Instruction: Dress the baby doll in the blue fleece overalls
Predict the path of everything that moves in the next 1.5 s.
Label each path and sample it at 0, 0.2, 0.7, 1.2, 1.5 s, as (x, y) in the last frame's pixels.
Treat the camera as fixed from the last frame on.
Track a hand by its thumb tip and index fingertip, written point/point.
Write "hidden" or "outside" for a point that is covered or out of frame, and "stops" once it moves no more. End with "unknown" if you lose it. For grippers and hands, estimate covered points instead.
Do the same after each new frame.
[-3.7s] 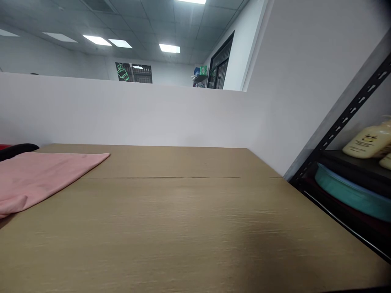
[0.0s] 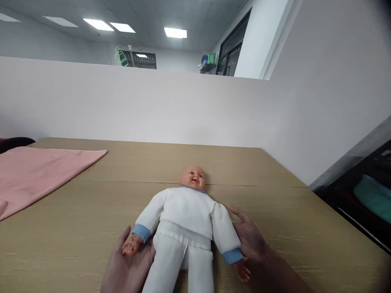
baby doll in white outfit: (185, 232) (187, 233) (187, 237) (188, 241) (190, 241)
left hand: (139, 223)/(156, 216) (141, 233)/(156, 229) unknown
right hand: (225, 208)/(215, 220) (224, 211)/(213, 211) unknown

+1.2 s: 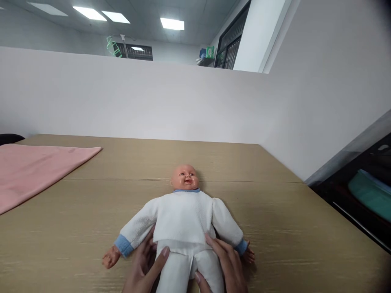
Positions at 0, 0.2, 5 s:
baby doll in white outfit: (185, 238) (187, 238) (184, 212)
left hand: (166, 244)/(165, 232) (169, 246)/(168, 241) outside
right hand: (203, 267)/(206, 238) (204, 269)/(219, 233) outside

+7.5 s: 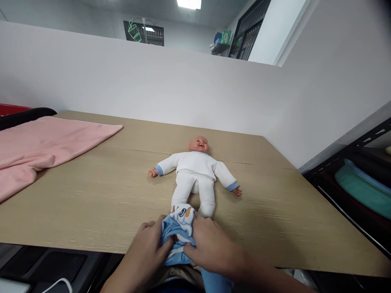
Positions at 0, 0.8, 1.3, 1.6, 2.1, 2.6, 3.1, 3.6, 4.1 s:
blue fleece overalls: (182, 232) (179, 236) (186, 216) (188, 209) (198, 219) (206, 219) (204, 222) (206, 235) (199, 214)
left hand: (173, 234)/(174, 231) (162, 241)/(165, 215) (171, 212)/(174, 203) (171, 205)/(175, 194) (185, 209)/(185, 185) (205, 214)/(203, 197) (212, 199)/(210, 194) (202, 233)/(198, 221) (198, 219)/(203, 206)

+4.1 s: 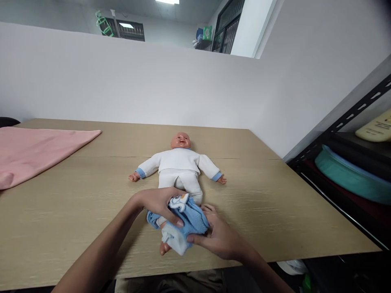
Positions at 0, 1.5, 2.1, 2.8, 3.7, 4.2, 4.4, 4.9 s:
blue fleece overalls: (185, 221) (201, 227) (198, 222) (193, 217) (185, 208) (180, 194) (179, 184) (183, 189)
left hand: (182, 226)/(189, 210) (192, 226)/(197, 212) (194, 222)/(199, 204) (191, 224)/(190, 214) (166, 208)/(164, 206) (167, 175)/(165, 176) (173, 165)/(170, 170) (164, 171)/(164, 175)
right hand: (186, 244)/(185, 219) (206, 238)/(207, 224) (207, 226)/(209, 219) (206, 227)/(207, 216) (199, 183)/(201, 186) (194, 172)/(194, 172) (194, 163)/(196, 164) (203, 174)/(199, 175)

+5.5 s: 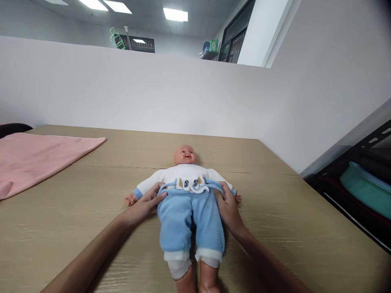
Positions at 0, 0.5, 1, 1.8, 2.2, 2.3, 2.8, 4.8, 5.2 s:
baby doll in white outfit: (189, 197) (186, 192) (188, 192) (185, 190) (186, 190) stops
blue fleece overalls: (191, 210) (185, 202) (187, 204) (186, 199) (187, 200) (187, 199) (186, 200) (188, 204) (190, 205)
left hand: (168, 192)/(170, 193) (174, 178)/(172, 182) (167, 181)/(166, 181) (171, 175)/(172, 179) (165, 174)/(166, 180) (163, 172)/(163, 178) (161, 175)/(164, 177) unknown
right hand: (213, 187)/(210, 188) (200, 181)/(199, 183) unknown

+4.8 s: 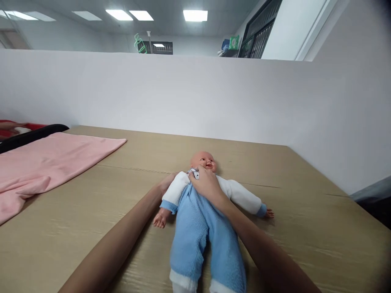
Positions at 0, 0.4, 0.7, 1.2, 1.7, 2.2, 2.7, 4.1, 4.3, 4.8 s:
baby doll in white outfit: (202, 207) (204, 207) (208, 206) (211, 206) (212, 209) stops
blue fleece overalls: (205, 221) (207, 222) (211, 220) (212, 219) (211, 222) (212, 225) stops
right hand: (192, 173)/(194, 174) (197, 170)/(199, 171) (207, 174)/(208, 171) (223, 189)/(222, 184) (255, 213)/(253, 194) (246, 195)/(253, 184) (252, 193)/(243, 200) unknown

